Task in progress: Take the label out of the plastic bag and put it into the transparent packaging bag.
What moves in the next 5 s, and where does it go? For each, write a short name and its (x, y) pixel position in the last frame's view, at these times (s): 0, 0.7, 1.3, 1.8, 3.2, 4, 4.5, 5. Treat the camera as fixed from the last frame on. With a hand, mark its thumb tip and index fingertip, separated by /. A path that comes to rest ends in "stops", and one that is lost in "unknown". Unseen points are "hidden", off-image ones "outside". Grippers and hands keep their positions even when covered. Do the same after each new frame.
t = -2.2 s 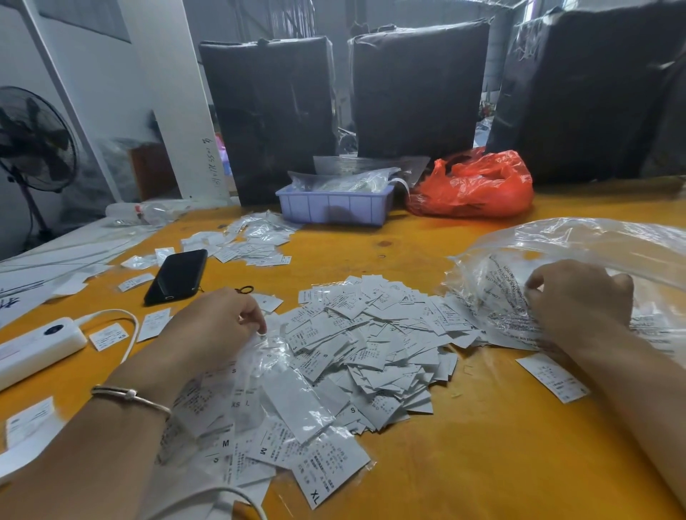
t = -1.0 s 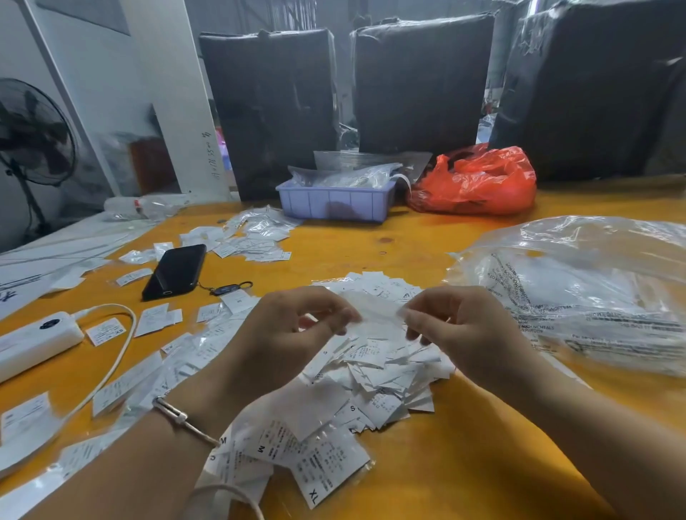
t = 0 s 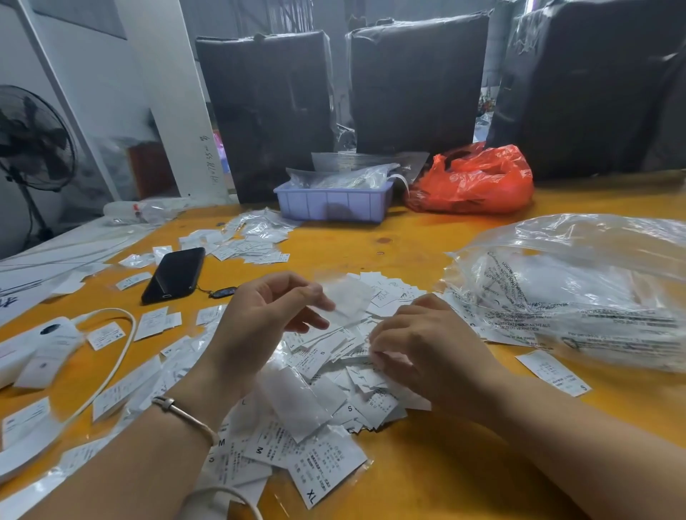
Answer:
small clear packaging bag: (342, 299) (333, 310) (356, 325) (371, 336) (375, 347) (380, 346) (372, 339) (375, 342)
white XS size label: hidden (384, 370) (401, 326) (383, 333) (396, 300) (393, 329) (416, 275) (394, 288)
left hand: (317, 287)/(324, 298) (308, 309)/(336, 309) (345, 334)/(355, 324) (369, 346)/(367, 349) (368, 338)/(368, 344) (372, 336)/(378, 338) (368, 348)/(369, 338) (375, 352)/(373, 339)
right hand: (366, 349)/(372, 361) (385, 355)/(398, 348) (405, 334)/(400, 312) (371, 333)/(376, 341) (397, 307)/(402, 277) (383, 321)/(383, 326) (412, 279)/(416, 229) (397, 290)/(402, 260)

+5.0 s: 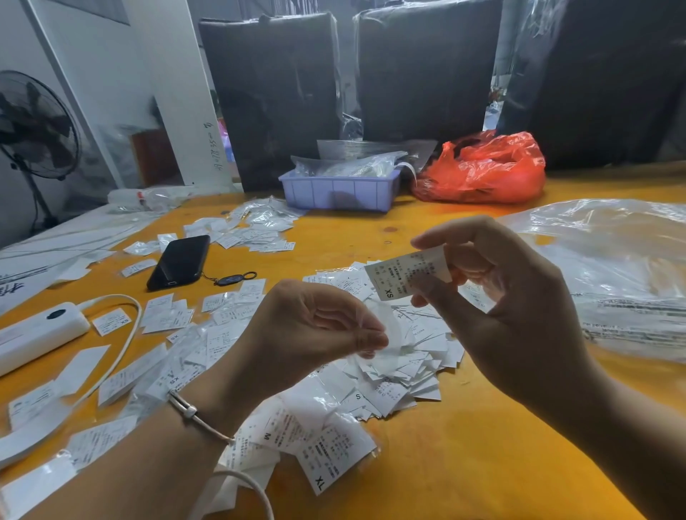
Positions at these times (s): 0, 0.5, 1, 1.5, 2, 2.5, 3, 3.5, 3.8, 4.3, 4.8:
small clear packaging bag: (386, 329) (388, 326) (385, 325) (389, 328) (389, 332) (385, 327) (369, 336) (370, 329) (377, 342) (303, 315) (270, 320)
white XS size label: (407, 273) (413, 302) (425, 265) (405, 281) (408, 307) (396, 310) (369, 336) (370, 329) (377, 343) (302, 318) hidden
left hand: (386, 339)/(383, 326) (382, 326)/(387, 314) (381, 325)/(380, 315) (384, 333)/(383, 316) (382, 326)/(384, 322) (380, 324)/(383, 329) (378, 321)/(383, 321) (374, 319)/(379, 304) (377, 331)/(387, 310) (305, 289)/(317, 288) (250, 310)/(271, 325)
right hand: (410, 276)/(416, 244) (378, 315)/(386, 301) (419, 275)/(404, 262) (418, 281)/(407, 251) (423, 297)/(413, 292) (400, 305)/(391, 284) (397, 317)/(391, 318) (398, 320)/(386, 297) (404, 311)/(392, 283) (489, 267)/(472, 257) (550, 280)/(551, 279)

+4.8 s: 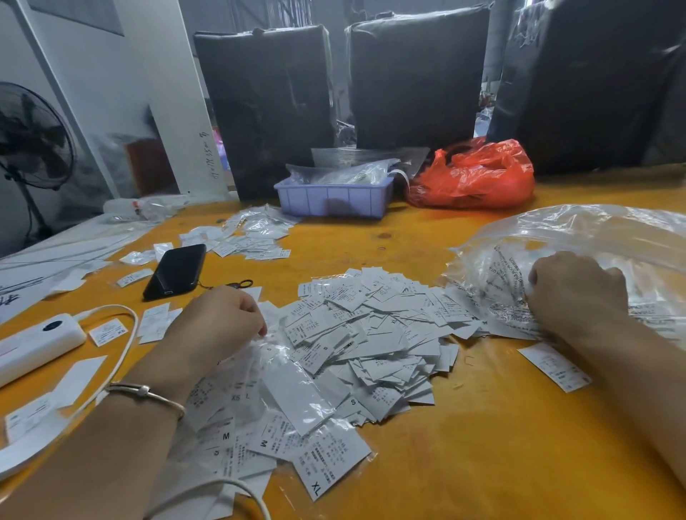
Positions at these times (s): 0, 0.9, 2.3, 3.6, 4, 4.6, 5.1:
small clear packaging bag: hidden hidden (363, 335) (344, 318) (330, 304) (336, 319) (335, 317)
left hand: (246, 319)/(267, 332) (289, 299)/(304, 303) (368, 347)/(347, 349) (347, 315)/(348, 311) (339, 313)/(330, 318) (357, 327)/(345, 323) (335, 329)/(331, 323)
right hand: (539, 284)/(540, 282) (531, 262)/(522, 270) (374, 343)/(378, 336) (545, 284)/(557, 243) (454, 282)/(452, 253) (391, 339)/(394, 343) (402, 340)/(401, 345)

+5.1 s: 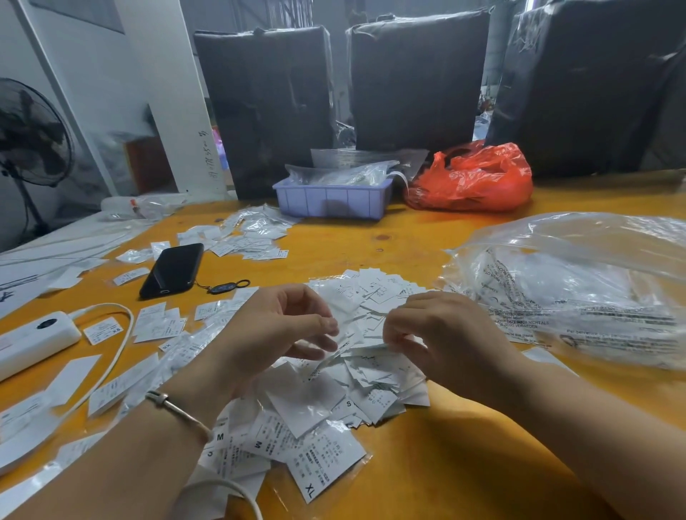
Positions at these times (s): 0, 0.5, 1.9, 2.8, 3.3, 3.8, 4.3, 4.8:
small clear packaging bag: (331, 318) (334, 320) (350, 321) (353, 330) (362, 335) (349, 364) (274, 341) (244, 326)
white M size label: hidden (411, 300) (410, 272) (397, 315) (371, 321) (347, 366) (273, 343) hidden
left hand: (332, 330)/(328, 325) (343, 326)/(340, 325) (359, 340)/(347, 319) (362, 345)/(354, 327) (364, 340)/(357, 338) (365, 340)/(362, 334) (288, 307)/(296, 308) (228, 311)/(240, 310)
right hand: (399, 342)/(397, 347) (416, 287)/(414, 295) (407, 279)/(419, 230) (405, 314)/(403, 319) (394, 300)/(390, 290) (367, 340)/(359, 327) (479, 285)/(470, 285) (541, 294)/(539, 291)

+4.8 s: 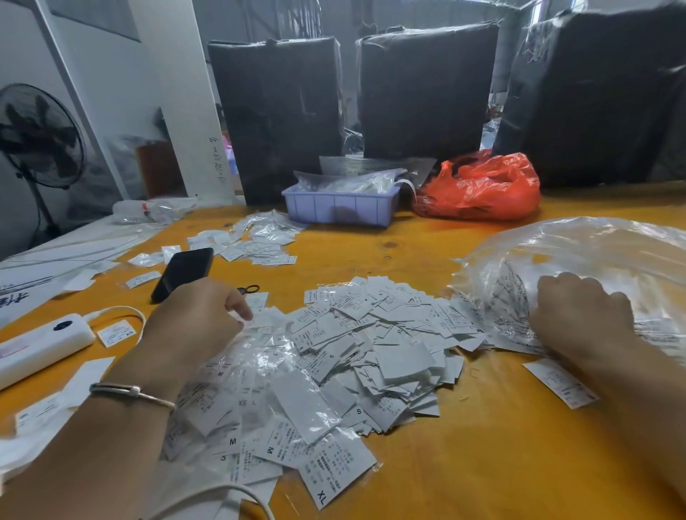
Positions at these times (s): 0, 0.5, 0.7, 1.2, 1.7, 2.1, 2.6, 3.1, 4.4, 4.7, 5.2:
small clear packaging bag: hidden hidden (470, 283) (376, 341) (346, 301) (353, 311) (350, 315) (357, 323) (374, 342) (378, 344) (367, 338)
white XS size label: hidden hidden hidden hidden hidden (396, 340) (405, 317) (399, 336) (410, 307) (407, 321) (422, 307)
left hand: (240, 316)/(251, 316) (334, 331)/(339, 329) (341, 329)/(345, 324) (360, 349)/(368, 336) (348, 313)/(343, 325) (350, 319)/(345, 324) (352, 321)/(352, 319) (363, 335)/(358, 333) (375, 354)/(374, 339) (375, 359)/(374, 346) (365, 344)/(370, 335)
right hand: (550, 305)/(548, 302) (554, 288)/(538, 297) (488, 275)/(478, 278) (388, 345)/(402, 319) (385, 395)/(383, 366) (404, 320)/(411, 333) (420, 317)/(398, 285) (403, 333)/(391, 287) (406, 322)/(410, 316) (400, 337)/(411, 332) (417, 324)/(411, 271)

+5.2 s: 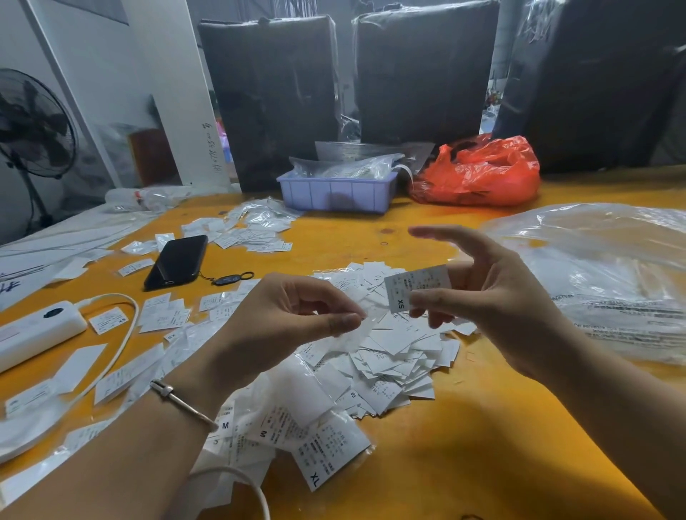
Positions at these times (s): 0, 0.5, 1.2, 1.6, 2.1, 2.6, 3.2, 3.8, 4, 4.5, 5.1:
small clear packaging bag: (360, 321) (373, 346) (373, 337) (372, 344) (373, 344) (365, 324) (376, 328) (376, 322) (378, 329) (382, 335) (378, 346)
white XS size label: (417, 288) (397, 330) (403, 296) (396, 323) (391, 330) (390, 317) (406, 315) (421, 258) (401, 280) (392, 298) (391, 322)
left hand: (359, 326)/(363, 318) (382, 340)/(372, 325) (370, 336)/(369, 330) (372, 341)/(371, 332) (372, 339)/(368, 339) (363, 310)/(368, 319) (367, 328)/(367, 323) (367, 327)/(362, 325) (370, 333)/(365, 327) (373, 344)/(370, 335) (372, 337)/(371, 335)
right hand: (412, 306)/(406, 252) (379, 326)/(384, 328) (398, 297)/(400, 286) (395, 321)/(393, 319) (395, 327)/(394, 330) (365, 331)/(367, 334) (376, 328)/(388, 333) (417, 261)/(429, 227) (407, 273)/(407, 273) (398, 288)/(389, 287) (401, 306)/(391, 315)

